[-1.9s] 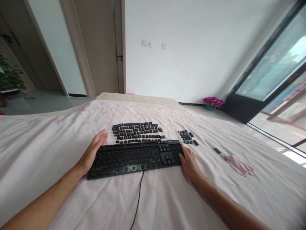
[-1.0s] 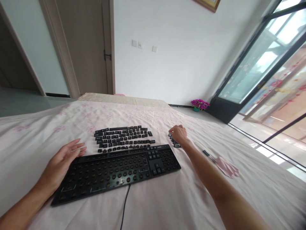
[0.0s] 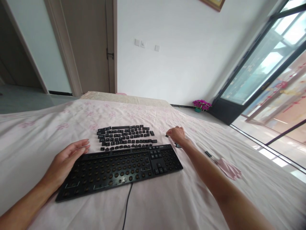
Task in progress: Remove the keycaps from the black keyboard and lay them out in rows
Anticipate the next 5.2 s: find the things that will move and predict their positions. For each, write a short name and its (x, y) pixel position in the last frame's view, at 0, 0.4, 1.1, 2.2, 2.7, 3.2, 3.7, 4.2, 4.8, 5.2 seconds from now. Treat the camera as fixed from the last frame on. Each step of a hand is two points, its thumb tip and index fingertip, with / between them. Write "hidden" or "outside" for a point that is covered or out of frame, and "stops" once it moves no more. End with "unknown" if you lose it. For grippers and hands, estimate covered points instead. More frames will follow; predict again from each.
small black keycap: (167, 135) (166, 136) (162, 149) stops
right hand: (168, 133)/(167, 134) (166, 136)/(165, 135) (163, 151)/(162, 150) (163, 152)/(162, 151) (163, 151)/(162, 150) (163, 152)/(161, 152) (163, 151)/(161, 151) (163, 151)/(161, 153) (172, 159)/(160, 153) (177, 139)/(170, 137)

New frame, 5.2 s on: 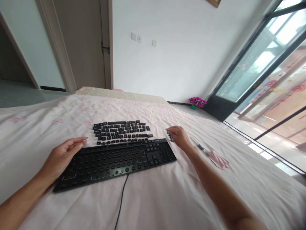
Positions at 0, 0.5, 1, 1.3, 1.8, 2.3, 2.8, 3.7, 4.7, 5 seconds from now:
small black keycap: hidden (169, 130) (160, 132) (160, 133) (161, 135) (162, 144) stops
small black keycap: hidden hidden hidden hidden hidden hidden hidden (175, 129) (161, 131) (161, 131)
right hand: (172, 133)/(165, 131) (170, 129)/(169, 128) (160, 130)/(160, 130) (160, 132)/(160, 131) (162, 135)/(160, 134) (163, 144)/(160, 143) (163, 145)/(158, 144) (177, 131)/(172, 128) (162, 129)/(161, 129) (161, 131)/(161, 131)

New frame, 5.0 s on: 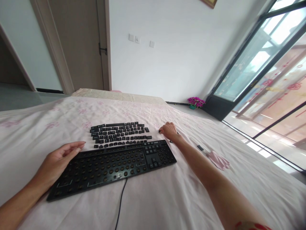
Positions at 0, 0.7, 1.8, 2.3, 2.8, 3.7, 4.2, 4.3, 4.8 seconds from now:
small black keycap: (160, 132) (165, 144) (163, 145) (162, 145) (162, 145) (162, 145) (162, 145) (162, 145) hidden
small black keycap: hidden hidden hidden hidden (172, 130) (160, 131) (162, 131) (165, 134) (168, 143)
right hand: (160, 132)/(160, 132) (165, 145)/(163, 143) (168, 149)/(160, 144) (175, 141)/(165, 135) (173, 129)/(173, 129) (162, 131)/(161, 131) (164, 131)/(162, 131) (166, 133)/(164, 133) (167, 145)/(166, 144)

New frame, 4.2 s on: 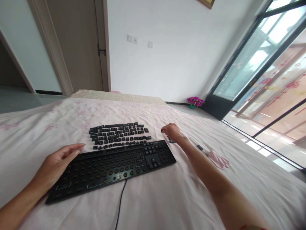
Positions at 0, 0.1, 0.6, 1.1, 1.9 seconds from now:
small black keycap: (162, 131) (165, 134) (167, 143) stops
right hand: (163, 132)/(162, 131) (165, 134)/(164, 133) (167, 145)/(166, 144) (165, 145)/(166, 146) (170, 149)/(163, 144)

